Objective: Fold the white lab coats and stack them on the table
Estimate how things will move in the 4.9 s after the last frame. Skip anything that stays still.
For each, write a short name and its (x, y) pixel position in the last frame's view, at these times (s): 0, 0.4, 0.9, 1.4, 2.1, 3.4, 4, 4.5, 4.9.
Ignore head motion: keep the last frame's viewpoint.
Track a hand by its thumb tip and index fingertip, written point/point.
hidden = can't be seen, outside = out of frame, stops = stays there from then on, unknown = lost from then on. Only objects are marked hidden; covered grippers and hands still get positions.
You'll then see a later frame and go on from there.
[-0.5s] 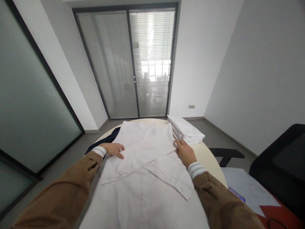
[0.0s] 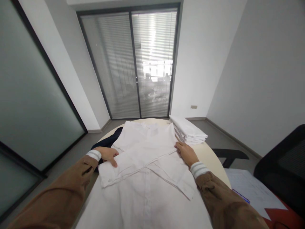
left hand: (115, 167)/(117, 160) (120, 139)/(117, 137) (117, 139)/(118, 141) (130, 137)/(128, 139) (148, 140)/(147, 141) (141, 143)/(141, 140) (140, 150)/(140, 143) (126, 156)/(125, 153) (115, 167)/(117, 160)
right hand: (179, 149)/(175, 147) (180, 148)/(176, 145) (181, 148)/(178, 148) (178, 146)/(175, 146) (172, 127)/(169, 126) (162, 128)/(162, 123) (157, 136)/(162, 131) (162, 144)/(164, 139) (165, 148)/(167, 145)

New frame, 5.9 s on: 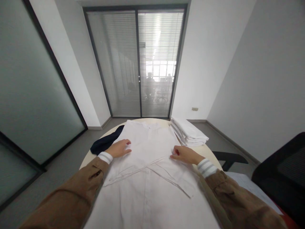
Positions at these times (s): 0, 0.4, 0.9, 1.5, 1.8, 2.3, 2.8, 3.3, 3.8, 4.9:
left hand: (130, 151)/(130, 145) (144, 160)/(146, 150) (149, 145)/(148, 138) (143, 127)/(144, 124) (143, 123)/(141, 121) (144, 123)/(142, 122) (144, 123)/(144, 117) (144, 124)/(147, 124) (140, 124)/(143, 125) (139, 126)/(138, 123)
right hand: (171, 157)/(175, 155) (160, 166)/(157, 150) (152, 151)/(152, 142) (152, 142)/(151, 139) (152, 141)/(151, 139) (153, 141)/(151, 138) (154, 140)/(153, 138) (150, 136)/(151, 131) (159, 130)/(159, 128) (151, 134)/(152, 130)

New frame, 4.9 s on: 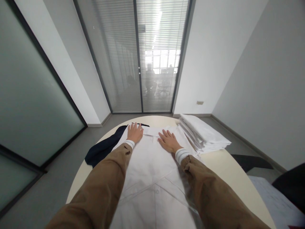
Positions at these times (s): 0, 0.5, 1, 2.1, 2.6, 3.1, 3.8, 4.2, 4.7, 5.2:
left hand: (143, 129)/(142, 125) (130, 126)/(128, 123) (127, 128)/(127, 125) (126, 130)/(126, 130) stops
right hand: (159, 139)/(159, 133) (158, 139)/(159, 132) (142, 135)/(141, 129) (136, 132)/(142, 125) (134, 133)/(139, 123) (136, 139)/(139, 130) (159, 131)/(163, 125) (166, 130)/(164, 127) (166, 128)/(165, 123) (148, 135)/(151, 129)

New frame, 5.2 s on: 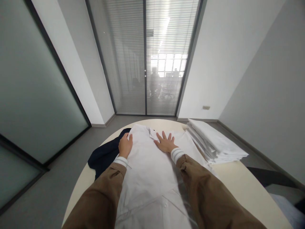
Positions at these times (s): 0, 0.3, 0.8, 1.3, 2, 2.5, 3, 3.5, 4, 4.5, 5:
white lab coat: (162, 186) (161, 186) (161, 186) (161, 187) (162, 194) (164, 196) (165, 195) (168, 200) (170, 200) (173, 203) (171, 204)
left hand: (131, 135)/(130, 135) (131, 135)/(130, 135) (131, 136)/(130, 135) (134, 138)/(128, 138) (143, 144)/(143, 142) (154, 158)/(153, 153) unknown
right hand: (154, 140)/(157, 134) (146, 141)/(149, 131) (146, 143)/(152, 133) (151, 146)/(155, 137) (153, 145)/(153, 141) (153, 144)/(154, 149) (153, 145)/(156, 150) (158, 142)/(159, 147) (157, 149)/(159, 140) (159, 162)/(160, 150) (158, 164)/(155, 156)

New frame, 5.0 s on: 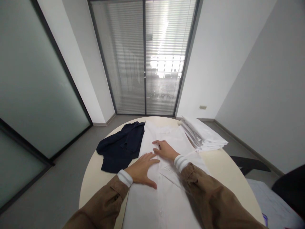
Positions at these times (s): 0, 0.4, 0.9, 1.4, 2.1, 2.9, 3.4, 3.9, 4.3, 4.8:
left hand: (157, 191)/(160, 162) (158, 192)/(160, 185) (162, 190)/(161, 188) (175, 207)/(178, 186) (144, 148)/(141, 152) (158, 162)/(158, 151) (166, 164)/(167, 154) unknown
right hand: (155, 148)/(153, 143) (156, 150)/(155, 146) (157, 148)/(156, 146) (158, 148)/(155, 146) (158, 147)/(156, 146) (179, 146)/(180, 146) (196, 153)/(200, 154) (187, 145)/(187, 147) (171, 147)/(172, 148) (173, 163)/(167, 160)

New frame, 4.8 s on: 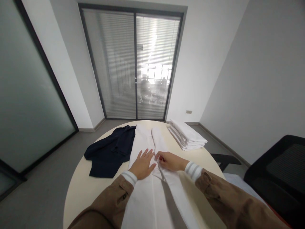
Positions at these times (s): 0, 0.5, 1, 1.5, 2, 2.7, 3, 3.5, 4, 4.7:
left hand: (155, 164)/(155, 153) (152, 161)/(155, 155) (152, 159)/(155, 153) (154, 159)/(157, 154) (153, 162)/(155, 155) (153, 161)/(155, 155) (154, 162)/(155, 155) (153, 161)/(155, 155) (152, 160)/(154, 153) (158, 158)/(157, 149)
right hand: (161, 162)/(156, 160) (162, 166)/(159, 168) (162, 168)/(159, 171) (158, 170)/(155, 172) (161, 190)/(155, 190) (163, 200)/(156, 196) (163, 210)/(158, 209) (162, 218)/(151, 211) (153, 211)/(142, 193) (165, 170)/(163, 159)

